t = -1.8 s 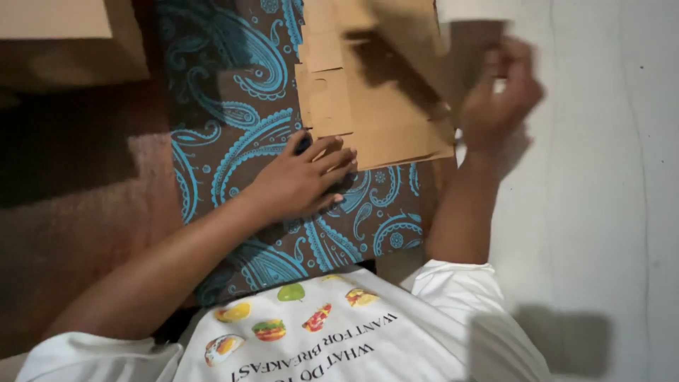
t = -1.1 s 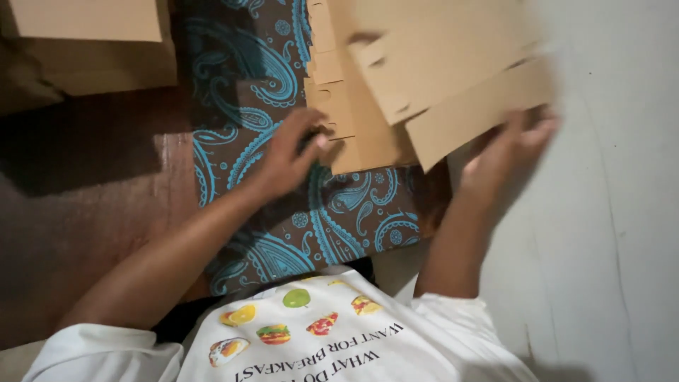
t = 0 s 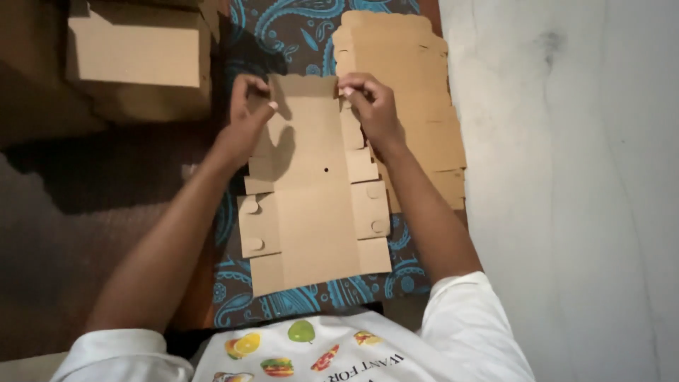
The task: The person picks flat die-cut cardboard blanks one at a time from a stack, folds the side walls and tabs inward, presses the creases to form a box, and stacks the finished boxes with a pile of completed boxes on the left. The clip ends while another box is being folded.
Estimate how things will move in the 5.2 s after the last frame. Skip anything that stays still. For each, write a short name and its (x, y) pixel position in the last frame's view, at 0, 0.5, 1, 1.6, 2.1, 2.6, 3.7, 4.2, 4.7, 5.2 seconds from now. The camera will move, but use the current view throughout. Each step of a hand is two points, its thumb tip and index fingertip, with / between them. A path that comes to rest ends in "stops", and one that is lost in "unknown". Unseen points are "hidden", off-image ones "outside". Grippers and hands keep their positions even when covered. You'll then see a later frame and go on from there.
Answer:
die-cut brown cardboard box blank: (313, 180) (312, 185) (314, 183) (316, 184) (311, 187) (311, 182) (300, 180) stops
left hand: (271, 110)/(264, 88) (229, 93)/(274, 77) (272, 112)/(280, 70) (277, 103)/(284, 92) (276, 100)/(290, 91) (273, 107)/(289, 95) (239, 136)/(276, 121) (255, 140)/(276, 128) (260, 165)/(277, 136) (223, 177)/(279, 151)
right hand: (348, 94)/(341, 91) (356, 100)/(340, 85) (352, 107)/(344, 82) (344, 99)/(340, 87) (346, 102)/(337, 96) (341, 108)/(330, 98) (373, 147)/(339, 121) (336, 165)/(341, 128) (333, 171)/(332, 156) (377, 188)/(335, 166)

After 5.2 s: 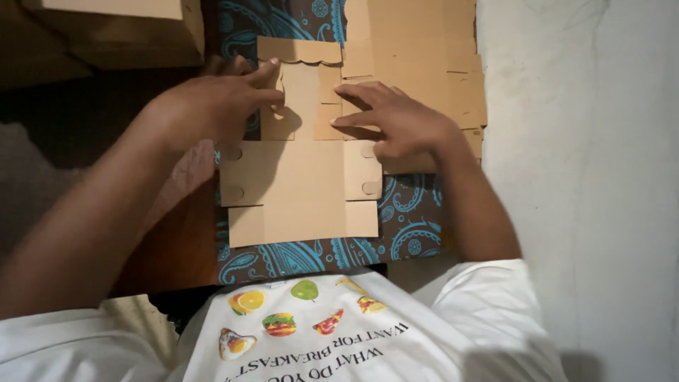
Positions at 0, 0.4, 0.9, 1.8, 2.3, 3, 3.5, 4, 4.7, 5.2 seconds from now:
die-cut brown cardboard box blank: (301, 141) (299, 138) (296, 141) (298, 140) (298, 138) (299, 141) (299, 137) (294, 126) (293, 118) (292, 118)
left hand: (215, 134)/(276, 106) (211, 139)/(276, 106) (204, 130)/(272, 106) (279, 172)/(268, 115) (278, 182)/(268, 181) (266, 224)/(255, 192) (273, 254)/(285, 220) (267, 213)/(275, 210) (278, 203)/(269, 187) (280, 213)/(281, 178)
right hand: (383, 147)/(337, 122) (392, 161)/(338, 125) (353, 160)/(337, 130) (327, 166)/(326, 129) (329, 181)/(325, 170) (335, 219)/(324, 186) (341, 240)/(322, 217) (339, 213)/(338, 200) (326, 203)/(318, 163) (320, 185)/(317, 169)

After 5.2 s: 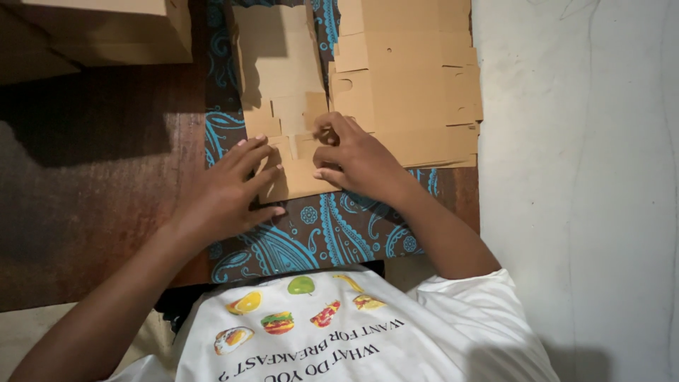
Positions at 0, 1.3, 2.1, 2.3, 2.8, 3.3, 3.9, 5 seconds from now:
die-cut brown cardboard box blank: (289, 110) (293, 111) (295, 111) (294, 113) (296, 95) (295, 81) (291, 73) (289, 75)
left hand: (278, 207)/(278, 171) (276, 182)/(262, 141) (273, 202)/(274, 160) (267, 172)/(282, 158) (261, 160)/(273, 140) (260, 122)/(257, 95) (256, 98)/(251, 79) (253, 101)/(251, 71)
right hand: (318, 178)/(315, 161) (330, 195)/(319, 123) (328, 191)/(307, 164) (326, 173)/(314, 157) (333, 156)/(322, 117) (326, 120)/(323, 102) (324, 97)/(325, 77) (320, 93)/(314, 71)

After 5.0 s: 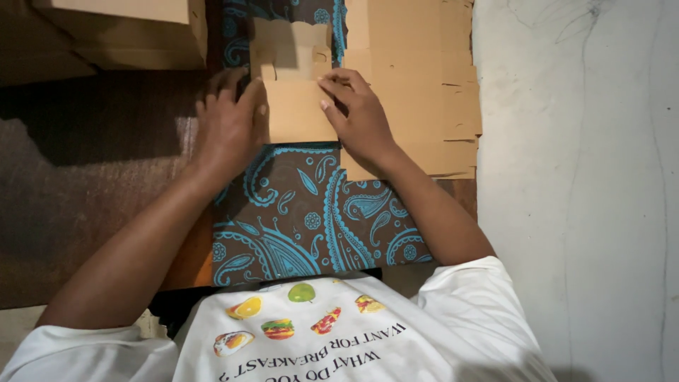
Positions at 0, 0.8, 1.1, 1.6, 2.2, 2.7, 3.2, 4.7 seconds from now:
die-cut brown cardboard box blank: (296, 87) (298, 87) (295, 88) (299, 91) (301, 90) (296, 95) (298, 95) (303, 103)
left hand: (259, 111)/(259, 82) (250, 123)/(244, 82) (260, 140)/(255, 139) (270, 145)/(255, 149) (275, 147)/(265, 147) (268, 123)/(251, 80) (266, 103)/(266, 89) (325, 103)/(315, 69)
right hand: (325, 104)/(320, 85) (316, 122)/(327, 63) (316, 119)/(319, 99) (324, 114)/(332, 103) (333, 118)/(343, 114) (326, 109)/(325, 96) (322, 104)/(314, 87) (325, 78)/(324, 76)

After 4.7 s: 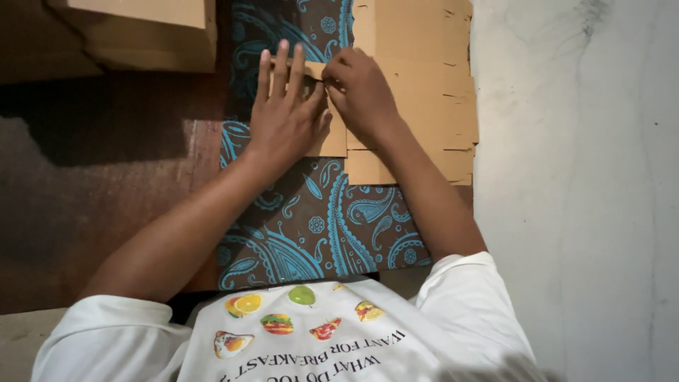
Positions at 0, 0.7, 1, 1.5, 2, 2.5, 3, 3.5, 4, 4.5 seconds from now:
die-cut brown cardboard box blank: (308, 108) (302, 108) (306, 108) (308, 109) (312, 113) (312, 130) (313, 136) (310, 137) (305, 153) (301, 157)
left hand: (329, 109)/(320, 75) (295, 117)/(282, 66) (294, 119)/(277, 68) (310, 125)/(302, 83) (306, 122)/(306, 109) (305, 190)/(309, 181) (296, 201)/(324, 164) (305, 190)/(318, 151) (297, 202)/(316, 160) (300, 196)/(304, 182)
right hand: (330, 84)/(329, 82) (306, 115)/(318, 66) (314, 113)/(340, 68) (322, 101)/(318, 93) (317, 87)/(316, 76) (323, 82)/(315, 67) (318, 62)/(313, 66) (314, 96)/(313, 73) (325, 122)/(295, 103) (304, 166)/(300, 159)

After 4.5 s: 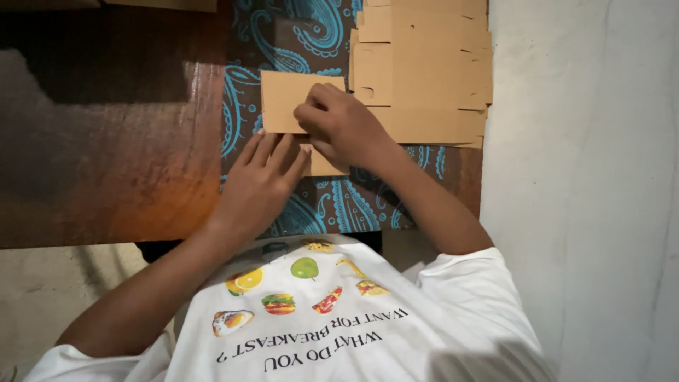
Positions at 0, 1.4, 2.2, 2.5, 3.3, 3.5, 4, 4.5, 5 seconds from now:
die-cut brown cardboard box blank: (303, 120) (303, 134) (305, 109) (303, 108) (290, 110) (289, 106) (291, 101) (294, 105) (295, 108)
left hand: (301, 164)/(306, 149) (268, 143)/(231, 61) (276, 197)/(290, 175) (288, 233)/(291, 226) outside outside outside (320, 1)/outside (327, 10)/outside
right hand: (306, 130)/(302, 123) (335, 132)/(361, 71) (329, 199)/(327, 182) (334, 227)/(326, 220) (326, 14)/(328, 1) (347, 9)/outside outside outside outside

